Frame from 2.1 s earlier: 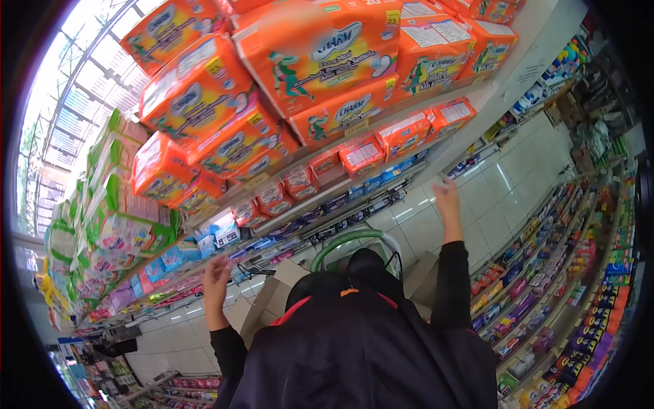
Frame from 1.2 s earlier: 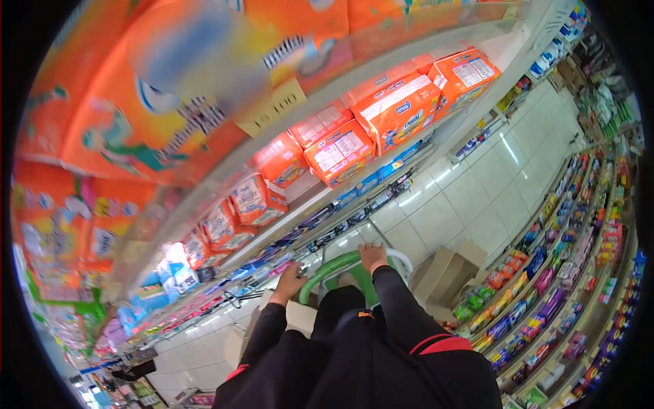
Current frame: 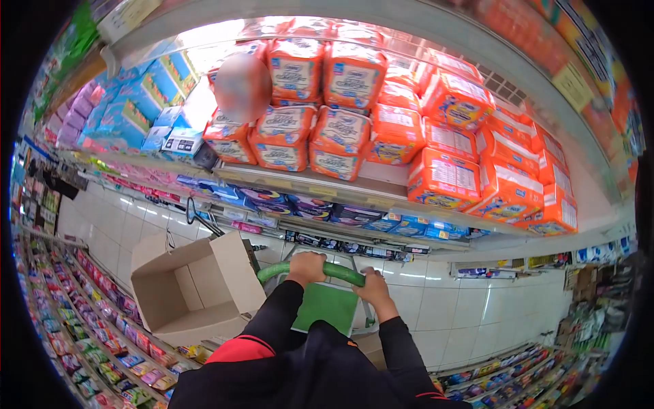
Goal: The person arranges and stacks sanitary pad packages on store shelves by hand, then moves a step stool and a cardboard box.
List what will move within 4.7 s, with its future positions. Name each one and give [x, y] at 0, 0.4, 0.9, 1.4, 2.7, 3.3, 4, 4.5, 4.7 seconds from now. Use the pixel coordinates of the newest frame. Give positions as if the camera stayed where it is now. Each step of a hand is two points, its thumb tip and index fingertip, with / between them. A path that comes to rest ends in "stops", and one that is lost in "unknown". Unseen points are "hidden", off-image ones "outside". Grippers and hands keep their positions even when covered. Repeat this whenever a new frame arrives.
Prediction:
orange and white Extra Comfort pad pack: [339, 142] [339, 140] [342, 138] [343, 127] [340, 128] [339, 136] [338, 145] stops
right hand: [356, 284]/[365, 270] [340, 156]/[361, 131] [361, 158]/[364, 138] [291, 145]/[289, 142] [292, 147]/[293, 138] [348, 153]/[348, 140] [372, 114]/[386, 98] [374, 78]/[379, 60] [407, 127]/[403, 114]

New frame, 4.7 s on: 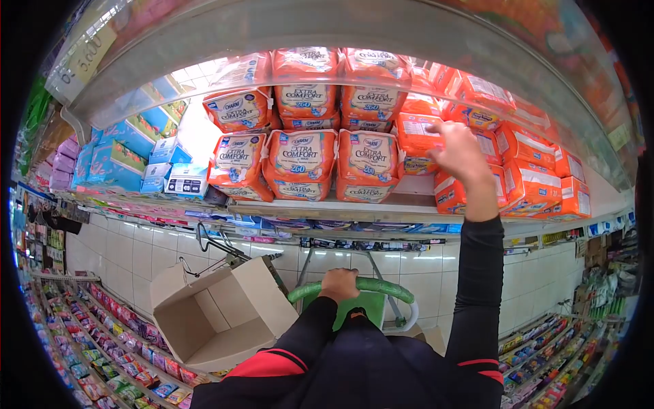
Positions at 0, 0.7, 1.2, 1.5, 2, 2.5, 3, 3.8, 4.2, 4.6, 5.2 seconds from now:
small orange Charm pad pack: [418, 142] [419, 170] [419, 177] stops
small orange Charm pad pack: [420, 104] [420, 104] [420, 104] [415, 121] [416, 131] [417, 131] [418, 132] [420, 126] stops
right hand: [438, 140]/[431, 126] [437, 178]/[438, 176] [445, 144]/[442, 136] [423, 106]/[423, 103] [433, 136]/[430, 128] [424, 99]/[424, 93] [437, 97]/[435, 92] [448, 201]/[453, 186] [413, 290]/[409, 296] stops

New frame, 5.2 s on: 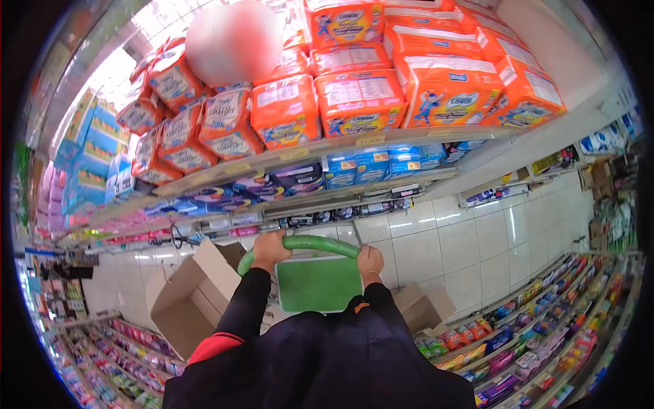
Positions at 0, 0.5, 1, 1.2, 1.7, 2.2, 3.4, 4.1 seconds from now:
smaller open cardboard box: [422, 307] [422, 307] [422, 307] [422, 307] [422, 307] [422, 307] hidden [396, 340]
left hand: [286, 248]/[284, 239] [288, 247]/[286, 236] [285, 248]/[280, 237] [283, 249]/[278, 238] [286, 248]/[281, 239] [285, 247]/[281, 234] [268, 350]/[266, 347] [217, 340]/[209, 342]
right hand: [365, 244]/[363, 251] [365, 242]/[364, 248] [364, 244]/[365, 247] [381, 248]/[372, 255] [386, 264]/[374, 270] [385, 267]/[375, 268] [372, 268]/[382, 261] [404, 329]/[410, 324]

